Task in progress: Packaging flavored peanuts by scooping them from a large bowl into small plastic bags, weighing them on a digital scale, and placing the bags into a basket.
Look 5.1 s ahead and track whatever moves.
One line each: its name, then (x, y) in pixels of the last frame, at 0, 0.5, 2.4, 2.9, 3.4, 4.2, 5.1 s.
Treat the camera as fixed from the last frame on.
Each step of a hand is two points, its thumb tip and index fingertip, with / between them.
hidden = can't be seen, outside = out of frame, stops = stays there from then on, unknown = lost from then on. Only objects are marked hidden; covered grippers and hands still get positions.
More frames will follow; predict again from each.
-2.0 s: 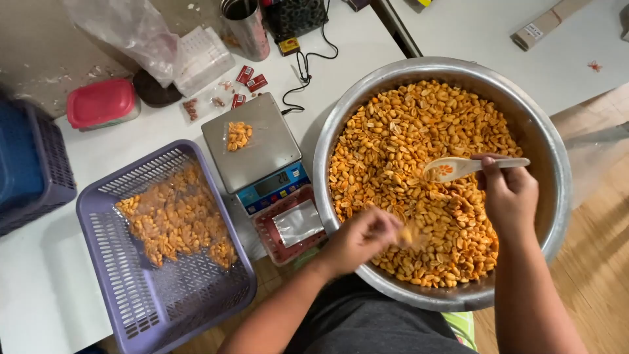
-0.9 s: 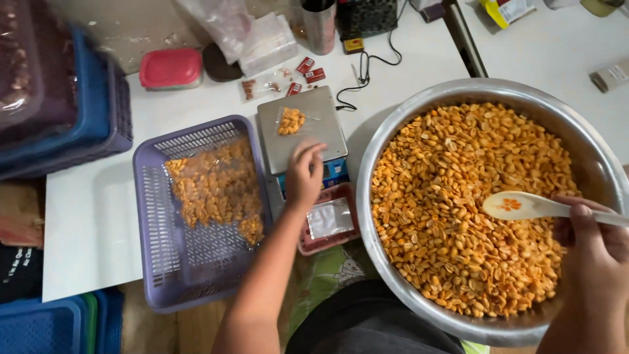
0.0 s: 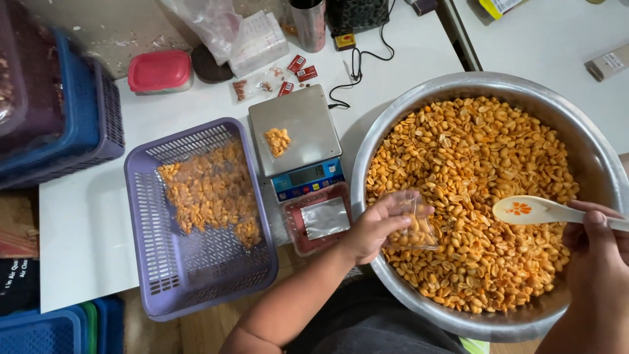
white plastic spoon with orange flower: (553, 212) (563, 218) hidden (506, 186) (504, 178) (538, 189) (511, 178)
small clear peanut bag: hidden hidden (333, 210) (375, 198) (436, 217) (297, 141) (297, 141)
small clear peanut bag: hidden hidden hidden hidden hidden (331, 221) (428, 207)
left hand: (409, 219)/(419, 196) (416, 214)/(419, 215) (335, 224)/(333, 212) (380, 200)/(384, 196) (441, 236)/(449, 211) (325, 219)/(331, 220) (426, 219)/(425, 212)
right hand: (593, 213)/(574, 204) (606, 222)/(583, 211) unknown

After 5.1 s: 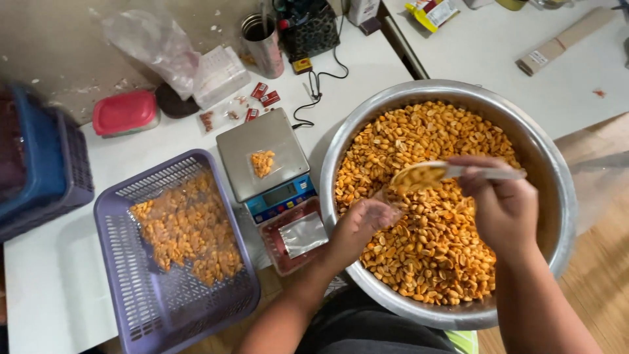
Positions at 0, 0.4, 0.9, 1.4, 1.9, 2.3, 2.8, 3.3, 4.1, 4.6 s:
white plastic spoon with orange flower: (452, 172) (481, 161) (501, 174) (484, 187) (484, 189) (467, 192) (476, 187) (479, 191) (465, 191) (465, 190)
small clear peanut bag: (262, 162) (262, 162) (262, 162) (262, 162) (264, 156) (380, 219) (359, 217) (315, 196) (256, 167) (256, 167)
small clear peanut bag: (386, 208) (392, 194) (404, 206) (360, 174) (249, 144) (253, 147) (253, 147) (273, 141) (393, 229) (396, 225)
left hand: (389, 220)/(388, 214) (400, 217)/(400, 200) (407, 222)/(413, 199) (334, 165)/(368, 182) (275, 161)/(279, 161) (396, 235)/(401, 207) (353, 212)/(369, 205) (278, 145)/(267, 131) (404, 248)/(406, 204) (405, 246)/(405, 201)
right hand: (469, 171)/(453, 166) (498, 167)/(484, 156) (523, 168)/(506, 163) (493, 187)/(484, 180) (502, 184)/(492, 182) (484, 192)/(468, 195) (490, 187)/(482, 181) (497, 185)/(485, 182) (483, 186)/(470, 180) (482, 187)/(470, 182)

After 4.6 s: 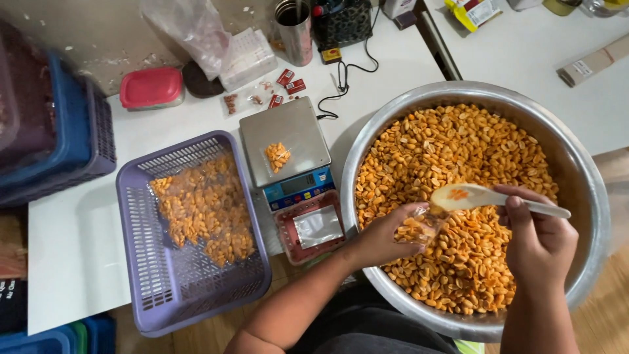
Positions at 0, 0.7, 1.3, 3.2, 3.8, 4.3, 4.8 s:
white plastic spoon with orange flower: (493, 199) (506, 200) (494, 204) hidden hidden (488, 160) (521, 139)
small clear peanut bag: (277, 155) (290, 148) (414, 230) hidden hidden hidden hidden
small clear peanut bag: (418, 227) (342, 181) (288, 150) hidden hidden hidden hidden
small clear peanut bag: hidden hidden hidden (326, 215) (337, 197) (408, 203) (418, 212)
left hand: (423, 249)/(427, 204) (308, 153)/(283, 132) (420, 242)/(425, 210) (324, 221)/(325, 221) (339, 184)/(335, 180) (397, 220)/(406, 206) (429, 230)/(433, 216)
right hand: (513, 197)/(500, 190) (526, 197)/(513, 194) (515, 204)/(502, 196) unknown

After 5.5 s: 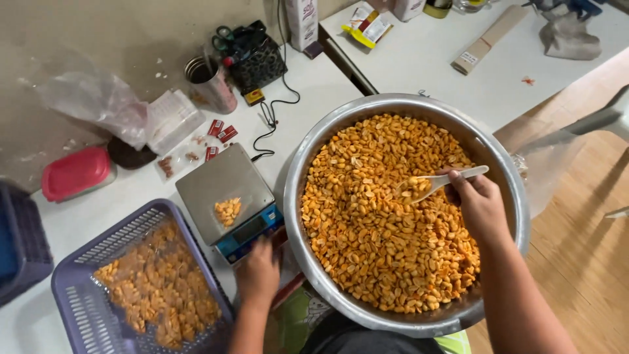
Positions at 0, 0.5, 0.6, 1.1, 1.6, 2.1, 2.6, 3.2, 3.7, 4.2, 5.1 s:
white plastic spoon with orange flower: (439, 181) (429, 192) (428, 195) (395, 197) (425, 181) (454, 177) (463, 172) (472, 168) (437, 182) (388, 214) (437, 188)
small clear peanut bag: (228, 210) (228, 210) (228, 210) (228, 210) (228, 210) (190, 274) (158, 329) (146, 346) stops
small clear peanut bag: hidden (279, 259) (257, 237) (352, 231) (322, 218) (214, 189) (214, 189) (214, 189) (214, 189) (214, 189) (217, 181)
small clear peanut bag: hidden hidden hidden hidden hidden hidden hidden (287, 257) (295, 244) (364, 236) (248, 219)
left hand: (277, 257)/(270, 239) (265, 259)/(271, 247) (262, 245)/(267, 240) (358, 241)/(356, 233) (308, 216)/(325, 217) (235, 210)/(236, 205) (128, 332)/(151, 316) (285, 274)/(289, 262) (294, 238)/(297, 240) (375, 252)/(374, 238) (241, 196)/(219, 178)
right hand: (453, 173)/(445, 177) (444, 184)/(428, 185) (443, 187)/(426, 187) (412, 196)/(399, 199) (441, 175)/(431, 173) (477, 170)/(466, 166) unknown

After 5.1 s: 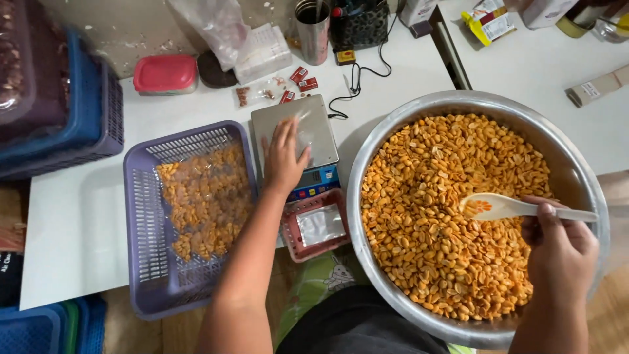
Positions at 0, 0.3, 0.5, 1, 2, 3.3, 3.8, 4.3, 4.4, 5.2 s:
white plastic spoon with orange flower: (521, 208) (520, 207) (513, 208) (500, 204) (537, 220) (544, 225) (546, 228) (549, 231) (549, 232) (489, 212)
small clear peanut bag: (292, 126) (354, 159) (383, 198) (413, 226) (290, 126) (316, 147) (252, 249) stops
small clear peanut bag: (319, 169) (287, 152) (287, 152) (287, 152) (359, 188) hidden hidden hidden hidden hidden
small clear peanut bag: hidden hidden hidden hidden hidden hidden hidden (327, 221) (325, 219) (421, 231)
left hand: (309, 147)/(296, 123) (339, 152)/(344, 144) (395, 213)/(401, 206) (410, 230)/(417, 213) (344, 178)/(346, 171) (309, 153)/(314, 140) (238, 220)/(241, 225) (315, 232)/(325, 221) (316, 235)/(324, 225) (429, 242)/(426, 233)
right hand: (544, 205)/(531, 202) (543, 205)/(526, 200) (532, 207)/(517, 200) (522, 203)/(509, 195) (567, 222)/(552, 212) (580, 227)/(561, 217) unknown

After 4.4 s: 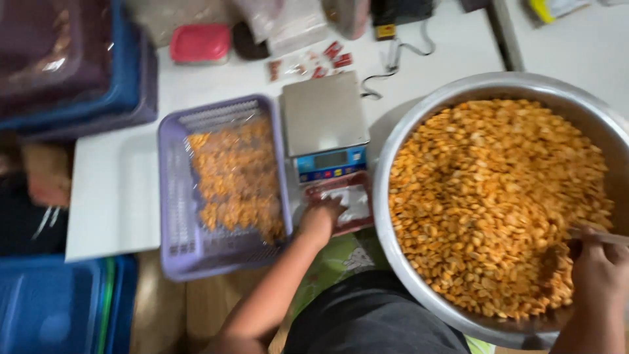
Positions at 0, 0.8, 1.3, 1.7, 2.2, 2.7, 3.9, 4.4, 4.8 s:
white plastic spoon with orange flower: (595, 236) (532, 208) (588, 214) (585, 223) (561, 215) (539, 190) hidden (598, 180) (563, 203)
small clear peanut bag: (347, 203) (451, 222) (409, 167) (326, 129) (326, 129) (326, 129) (247, 207) hidden hidden
small clear peanut bag: hidden hidden hidden hidden (344, 200) (446, 216) (318, 107) stops
left hand: (337, 217)/(346, 208) (459, 234)/(456, 225) (402, 160)/(409, 156) (341, 189)/(341, 182) (334, 190)/(341, 190) (447, 222)/(445, 213) (243, 204)/(240, 205) (328, 215)/(343, 201) (332, 209)/(338, 198)
right hand: (591, 231)/(572, 230) (558, 216)/(538, 211) (597, 215)/(584, 218) (609, 221)/(587, 220) (590, 216)/(566, 208) (553, 195)/(532, 185) unknown

